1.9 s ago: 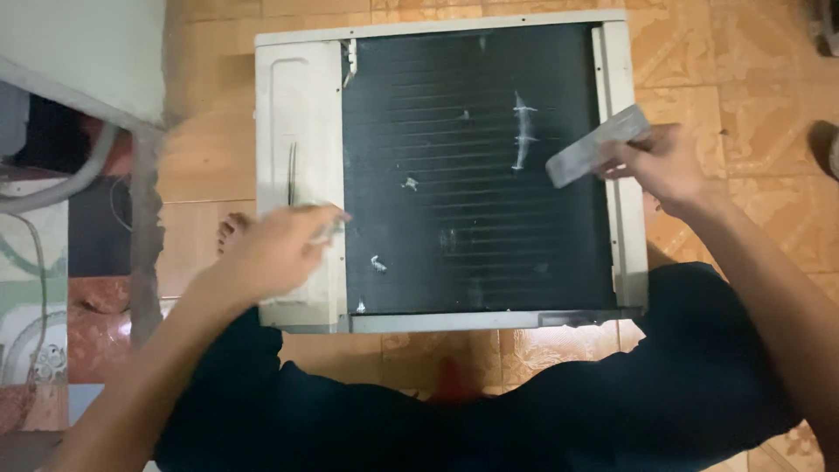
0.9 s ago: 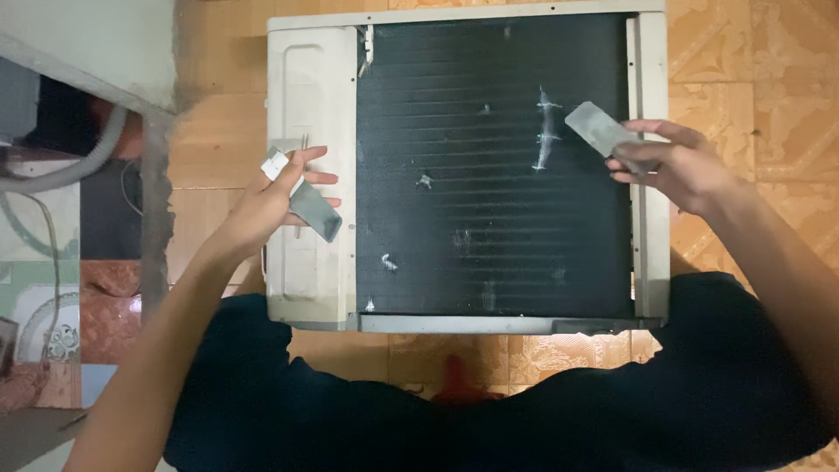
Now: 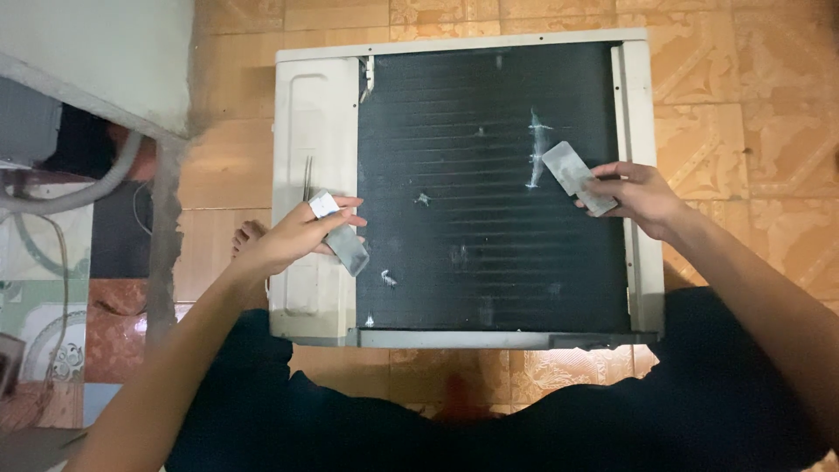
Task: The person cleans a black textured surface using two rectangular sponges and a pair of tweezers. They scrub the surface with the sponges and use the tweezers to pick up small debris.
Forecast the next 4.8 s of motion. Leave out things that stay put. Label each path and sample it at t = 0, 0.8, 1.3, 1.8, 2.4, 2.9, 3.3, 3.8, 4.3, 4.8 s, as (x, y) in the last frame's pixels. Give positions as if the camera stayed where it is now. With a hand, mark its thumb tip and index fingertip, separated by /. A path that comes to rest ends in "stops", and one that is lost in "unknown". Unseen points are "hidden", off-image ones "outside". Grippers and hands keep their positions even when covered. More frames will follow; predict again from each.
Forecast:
small gray plate with white tab: (340, 236) (382, 234) (377, 207) (384, 203) (377, 213) (371, 218) (368, 216) (407, 238) (426, 251) (420, 245)
long notched gray plate: (579, 178) (567, 186) (565, 191) (557, 200) (567, 171) (577, 182) (572, 188) (509, 237) (482, 265) (486, 257)
left hand: (352, 211)/(362, 201) (357, 232)/(364, 209) (364, 225)/(356, 192) (374, 231)/(367, 199) (398, 231)/(383, 239) (396, 234)/(371, 248) (377, 244)/(370, 206) (409, 264)/(418, 210) (430, 289)/(437, 218) (425, 288)/(426, 211)
right hand: (588, 185)/(590, 175) (572, 209)/(577, 191) (574, 217)/(569, 191) (561, 220)/(562, 201) (589, 177)/(579, 171) (573, 188)/(586, 202) (561, 206)/(596, 219) (499, 259)/(537, 235) (475, 282)/(512, 262) (481, 273)/(518, 254)

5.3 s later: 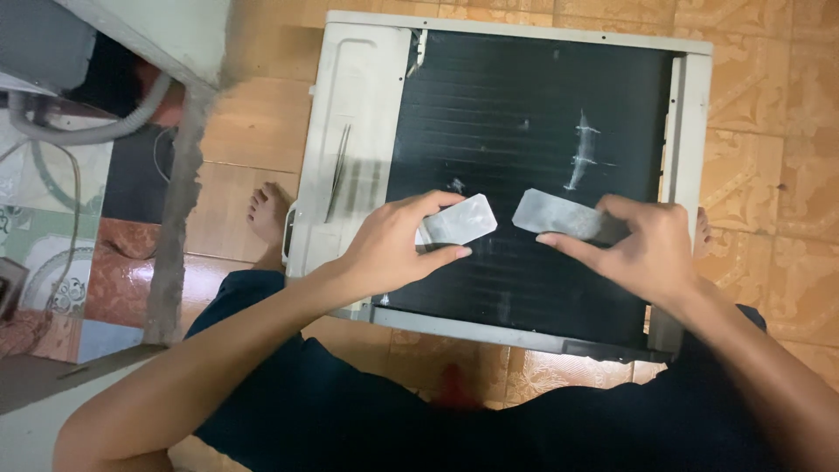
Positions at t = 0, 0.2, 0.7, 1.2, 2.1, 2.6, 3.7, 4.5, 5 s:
small gray plate with white tab: (448, 226) (462, 215) (472, 228) (461, 212) (454, 216) (429, 229) (439, 220) (485, 227) (432, 205)
long notched gray plate: (568, 218) (551, 199) (530, 206) (590, 189) (583, 213) (580, 226) (536, 237) (522, 260) (555, 225)
left hand: (458, 253)/(460, 202) (475, 241)/(464, 200) (474, 247)/(477, 196) (465, 240)/(466, 199) (461, 251)/(466, 203) (450, 249)/(444, 197) (439, 252)/(452, 178) (462, 284)/(488, 213) (436, 236)/(443, 185)
right hand: (550, 235)/(602, 232) (552, 224)/(550, 226) (542, 237)/(536, 231) (609, 207)/(603, 167) (568, 236)/(616, 177) (590, 237)/(599, 234) (540, 265)/(540, 279) (523, 291)/(561, 306) (555, 259)/(559, 256)

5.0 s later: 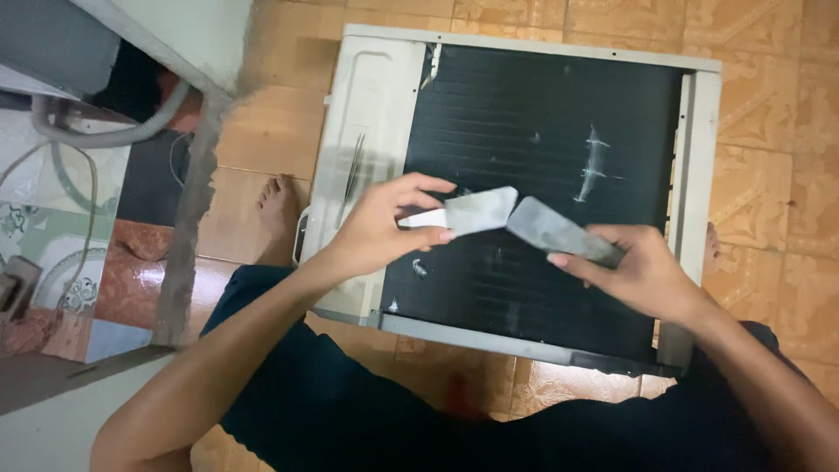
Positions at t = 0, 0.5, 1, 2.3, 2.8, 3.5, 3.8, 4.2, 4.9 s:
small gray plate with white tab: (459, 214) (423, 238) (434, 233) (414, 181) (425, 187) stops
long notched gray plate: (564, 233) (600, 231) (576, 236) (620, 180) (550, 190) (554, 208) stops
metal tweezers: (353, 178) (353, 178) (353, 178) (353, 178) (347, 181) (419, 195) (512, 303) (562, 309) (461, 330)
left hand: (446, 241)/(454, 190) (423, 232)/(425, 204) (417, 228)/(425, 211) (402, 195)/(403, 169) (358, 175)/(339, 174) (421, 186)/(427, 176) (501, 290)/(505, 275) (452, 231)/(445, 233) (421, 277)/(421, 185)
right hand: (562, 266)/(566, 264) (606, 227)/(623, 251) (581, 236)/(583, 252) (648, 189)/(622, 190) (575, 215)/(569, 198) (584, 233)/(607, 208) (527, 288)/(509, 266) (568, 289)/(559, 263) (455, 326)/(461, 316)

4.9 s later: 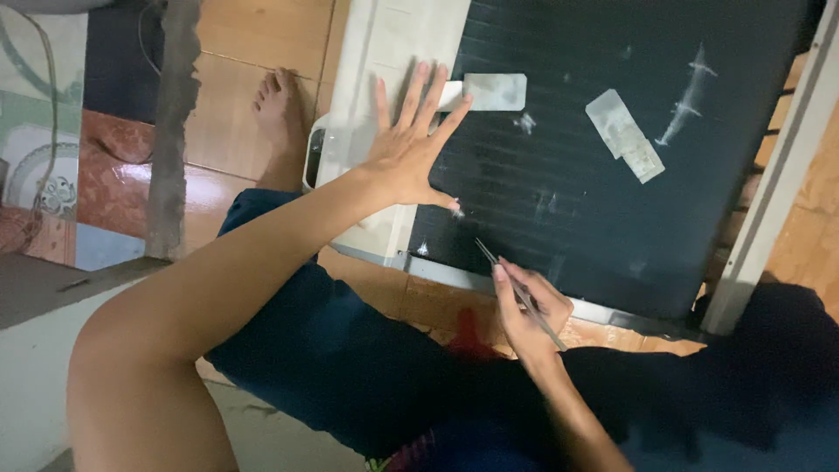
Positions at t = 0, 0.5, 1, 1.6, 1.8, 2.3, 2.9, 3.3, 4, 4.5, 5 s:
small gray plate with white tab: (480, 92) (480, 92) (480, 92) (480, 92) (480, 92) (480, 92) (496, 105) (495, 100) (497, 97) (494, 97) (490, 98)
metal tweezers: (520, 294) (490, 264) (487, 264) (487, 275) (487, 269) (499, 259) (582, 240) (596, 249) stops
left hand: (455, 208)/(467, 92) (439, 195)/(452, 72) (441, 154)/(434, 61) (434, 156)/(440, 87) (432, 142)/(430, 106) (429, 171)/(423, 161) (441, 146)/(441, 105) (439, 138)/(442, 94) (440, 127)/(441, 82) stops
right hand: (497, 274)/(503, 261) (474, 256)/(483, 240) (468, 254)/(477, 237) (467, 261)/(474, 243) (470, 260)/(482, 246) (485, 254)/(498, 231) (574, 229)/(589, 216) (595, 237)/(600, 235) (590, 242)/(592, 244) stops

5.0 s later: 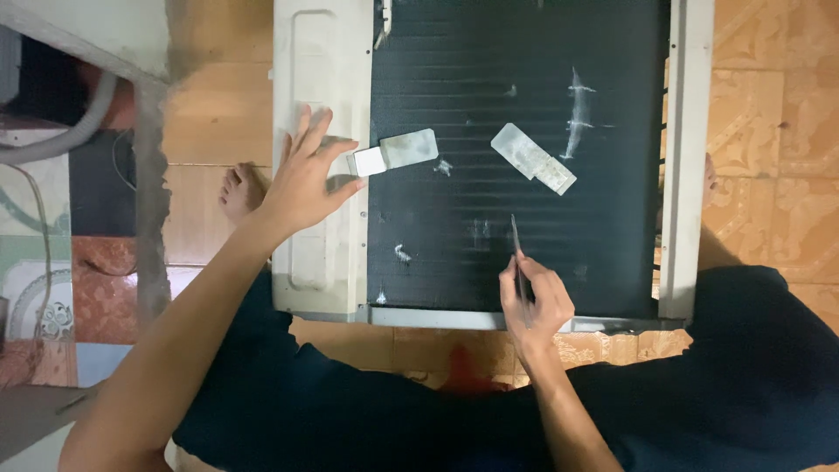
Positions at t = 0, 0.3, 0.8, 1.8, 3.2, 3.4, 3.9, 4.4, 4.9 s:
metal tweezers: (520, 269) (520, 269) (523, 266) (511, 299) (494, 276) (494, 281) (485, 281) stops
left hand: (361, 184)/(354, 146) (361, 183)/(354, 145) (361, 185)/(354, 146) (415, 213)/(419, 181) (351, 166)/(339, 137) (359, 170)/(346, 143) (362, 170)/(354, 144) (358, 167)/(355, 141) (354, 161)/(348, 135)
right hand: (519, 258)/(517, 262) (518, 256)/(516, 259) (519, 255)/(518, 258) (495, 304)/(513, 283) (483, 281)/(490, 262) (480, 287)/(491, 262) (474, 286)/(480, 269) (471, 284)/(475, 270) (475, 278)/(479, 263)

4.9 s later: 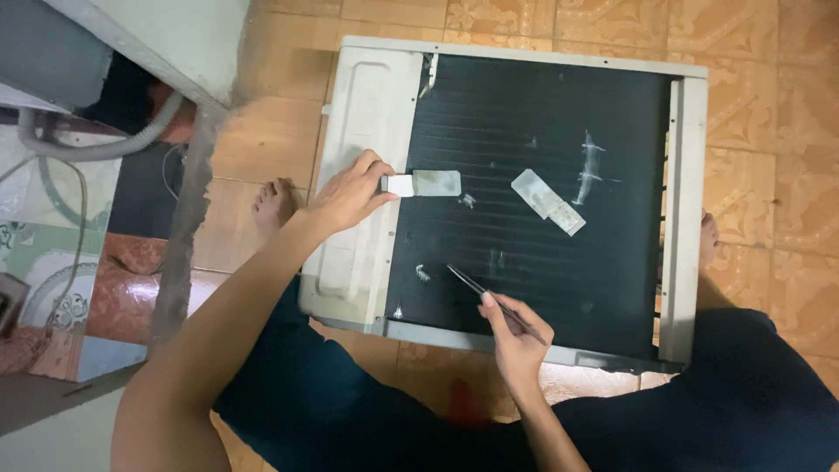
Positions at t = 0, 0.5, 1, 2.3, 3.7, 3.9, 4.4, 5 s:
small gray plate with white tab: (422, 184) (414, 178) (406, 172) (398, 179) stops
metal tweezers: (497, 304) (502, 302) (497, 300) (479, 306) (465, 311) (467, 311) (465, 310) (472, 303)
left hand: (389, 195)/(388, 175) (380, 194)/(379, 169) (375, 187)/(373, 163) (374, 197)/(374, 172) (373, 192)/(373, 171) (374, 192)/(372, 172) (374, 194)/(373, 173) (369, 198)/(368, 173)
right hand: (488, 304)/(492, 292) (491, 295)/(494, 292) (490, 298)/(490, 290) (472, 306)/(481, 300) (455, 317)/(462, 301) (454, 313)/(459, 299) (452, 311)/(457, 295) (463, 303)/(467, 298)

